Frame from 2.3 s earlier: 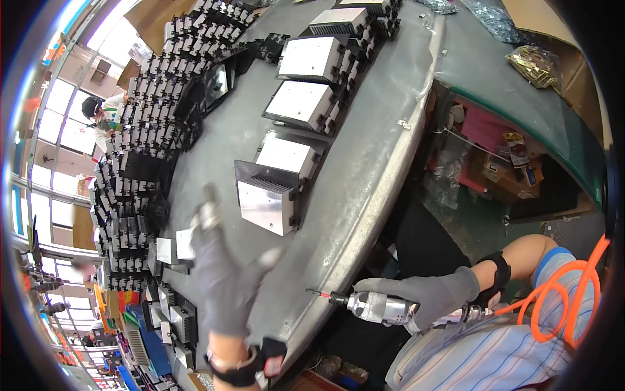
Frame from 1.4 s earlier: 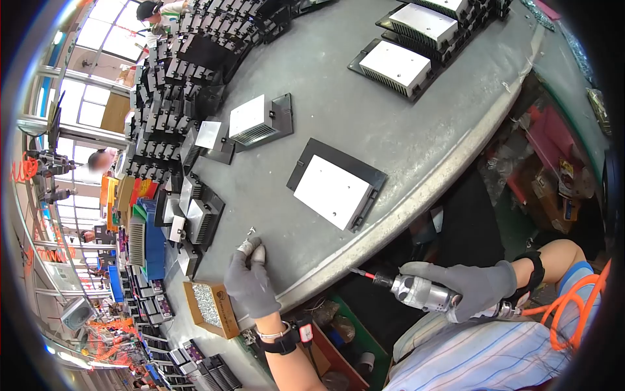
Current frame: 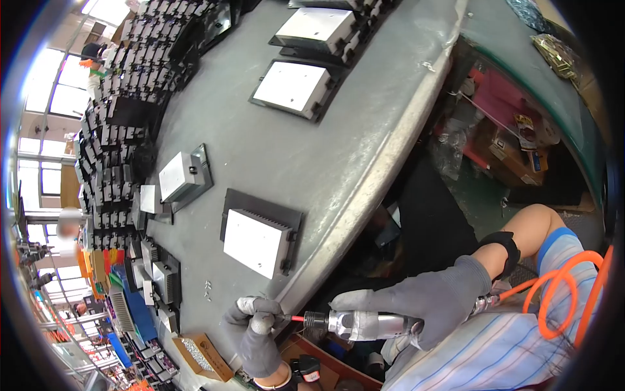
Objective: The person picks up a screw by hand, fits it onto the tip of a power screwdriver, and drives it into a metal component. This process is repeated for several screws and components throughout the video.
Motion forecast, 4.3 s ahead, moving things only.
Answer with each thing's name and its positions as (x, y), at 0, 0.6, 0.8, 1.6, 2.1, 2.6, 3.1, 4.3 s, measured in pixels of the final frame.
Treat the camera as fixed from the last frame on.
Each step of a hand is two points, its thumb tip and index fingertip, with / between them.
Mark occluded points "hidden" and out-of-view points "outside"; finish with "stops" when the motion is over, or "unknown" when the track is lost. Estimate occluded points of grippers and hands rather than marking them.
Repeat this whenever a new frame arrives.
silver pneumatic screwdriver: (366, 326) (385, 266) (384, 262) (379, 264) (380, 294) (364, 320) (361, 322) (380, 281)
left hand: (265, 318)/(270, 314) (310, 279)/(248, 214) (315, 282)/(258, 211) (309, 276)/(262, 214) (207, 308)/(199, 306) (222, 306)/(217, 301) (244, 312)/(268, 304) (301, 280)/(266, 212)
right hand: (415, 336)/(335, 296) (426, 290)/(358, 242) (426, 287)/(359, 240) (419, 290)/(352, 241) (420, 314)/(356, 270) (400, 351)/(336, 295) (408, 340)/(335, 297) (418, 303)/(353, 251)

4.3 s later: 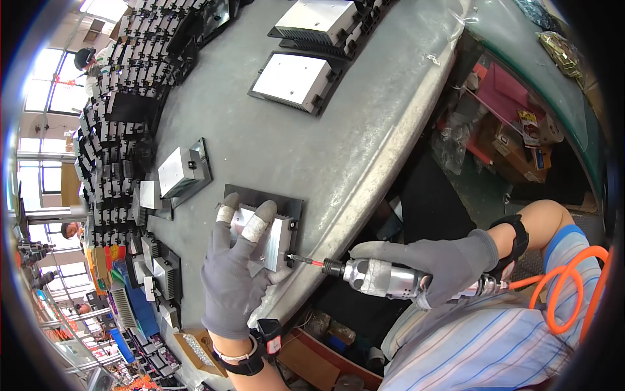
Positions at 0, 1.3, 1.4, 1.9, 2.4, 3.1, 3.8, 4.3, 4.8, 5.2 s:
silver pneumatic screwdriver: (381, 279) (372, 303) (374, 306) (367, 315) (372, 311) (389, 252) (378, 257) (377, 257) (430, 225) (451, 209)
silver heatsink on black plate: (260, 236) (230, 199) (230, 199) (230, 199) (230, 199) (255, 224) (257, 226) (257, 226) (180, 134) (181, 111)
left hand: (300, 277)/(265, 207) (209, 289)/(203, 287) (202, 293)/(198, 291) (251, 295)/(273, 287) (264, 298)/(272, 290) (289, 242)/(244, 191) (304, 245)/(248, 197) (299, 246)/(253, 194) (191, 146)/(160, 122) (355, 43)/outside
right hand: (419, 302)/(354, 248) (409, 323)/(348, 274) (410, 329)/(347, 280) (412, 336)/(338, 287) (418, 327)/(343, 283) (429, 277)/(358, 226) (418, 283)/(349, 239) (414, 284)/(346, 241) (462, 256)/(407, 199) (480, 240)/(430, 178)

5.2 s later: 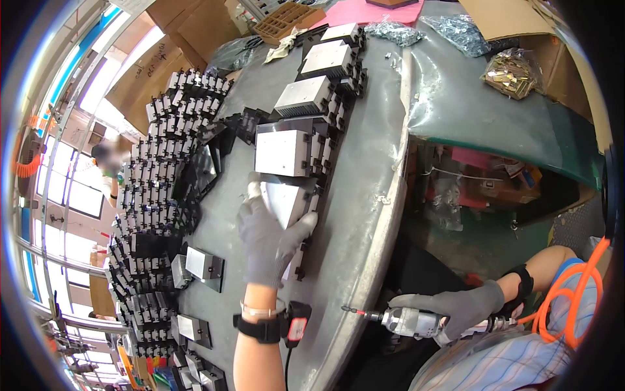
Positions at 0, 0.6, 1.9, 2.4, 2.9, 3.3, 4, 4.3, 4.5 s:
silver pneumatic screwdriver: (412, 323) (411, 329) (380, 389) outside outside outside outside outside (367, 369)
silver heatsink on black plate: (277, 252) (277, 252) (278, 366) (272, 356) stops
silver heatsink on black plate: (283, 202) (283, 251) (271, 311) stops
left hand: (312, 219)/(248, 180) (310, 261)/(260, 224) (308, 374)/(254, 356) (251, 387)/(245, 384) (248, 390)/outside outside/(280, 390) outside outside/(309, 386) (297, 380)/(253, 361)
right hand: (439, 337)/(394, 302) (441, 343)/(388, 312) outside/(356, 376) outside/(341, 386) outside/(345, 381) outside/(333, 384) outside outside/(341, 387) (400, 382)/(343, 359)

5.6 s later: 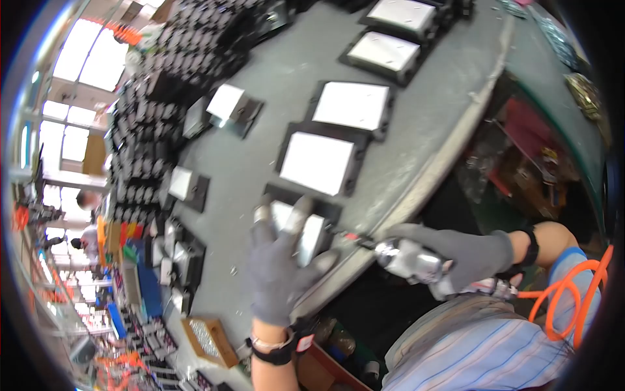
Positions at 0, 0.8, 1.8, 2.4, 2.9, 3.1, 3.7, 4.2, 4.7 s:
silver pneumatic screwdriver: (408, 260) (392, 310) (396, 313) (400, 285) (396, 286) (420, 280) (398, 305) (381, 335) (379, 337)
silver heatsink on black plate: (298, 230) (294, 232) (294, 232) (295, 234) (297, 232) (276, 229) (276, 239) stops
left hand: (342, 255)/(299, 205) (235, 279)/(232, 275) (308, 301)/(304, 288) (303, 265)/(310, 206) (295, 261)/(310, 206) (288, 256)/(252, 221) (239, 270)/(232, 268) (281, 306)/(286, 294) (283, 317)/(297, 307)
right hand: (444, 294)/(387, 246) (423, 325)/(370, 283) (435, 333)/(372, 290) (427, 317)/(376, 261) (423, 318)/(374, 265) (444, 311)/(396, 254) (426, 334)/(377, 279) (410, 373)/(361, 295) (412, 375)/(360, 303)

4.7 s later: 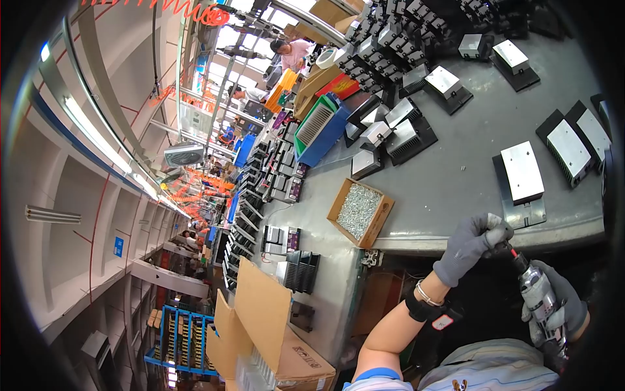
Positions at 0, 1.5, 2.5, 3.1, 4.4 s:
silver pneumatic screwdriver: (539, 295) (555, 284) (553, 285) (548, 288) (587, 283)
silver heatsink on black plate: (522, 173) (531, 195) (439, 93) hidden hidden
left hand: (503, 227)/(506, 231) (541, 238)/(542, 174) (450, 117)/(434, 76) (471, 161)/(468, 155) (585, 195)/(568, 160)
right hand: (545, 335)/(535, 265) (551, 314)/(556, 254) (551, 315)/(553, 257) (547, 319)/(549, 258) unknown

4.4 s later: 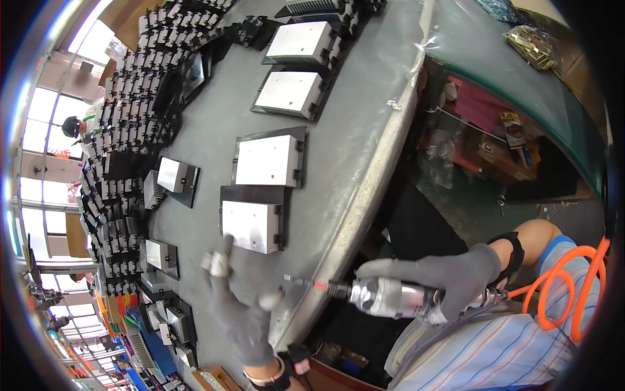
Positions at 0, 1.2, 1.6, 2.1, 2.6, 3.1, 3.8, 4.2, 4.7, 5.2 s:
silver pneumatic screwdriver: (389, 298) (373, 312) (371, 314) (369, 314) (358, 338) (354, 352) (349, 352) (363, 329) (355, 327) (366, 323)
silver heatsink on black plate: (250, 225) (261, 297) (262, 298) (262, 297) (251, 292) (251, 292) (251, 292) (251, 292) (255, 292) (217, 301)
left hand: (274, 282)/(244, 250) (298, 310)/(262, 279) (295, 311)/(263, 280) (299, 307)/(263, 277) (217, 318)/(213, 315) (250, 346)/(258, 336) (255, 351)/(273, 338) (280, 327)/(221, 299) (275, 313)/(256, 273) (233, 310)/(210, 315)
right hand: (430, 318)/(362, 270) (408, 329)/(350, 290) (403, 334)/(346, 294) (400, 343)/(349, 295) (391, 353)/(331, 320) (392, 367)/(328, 330) (389, 367)/(325, 337) (397, 342)/(337, 311) (384, 352)/(332, 310) (389, 352)/(342, 295)

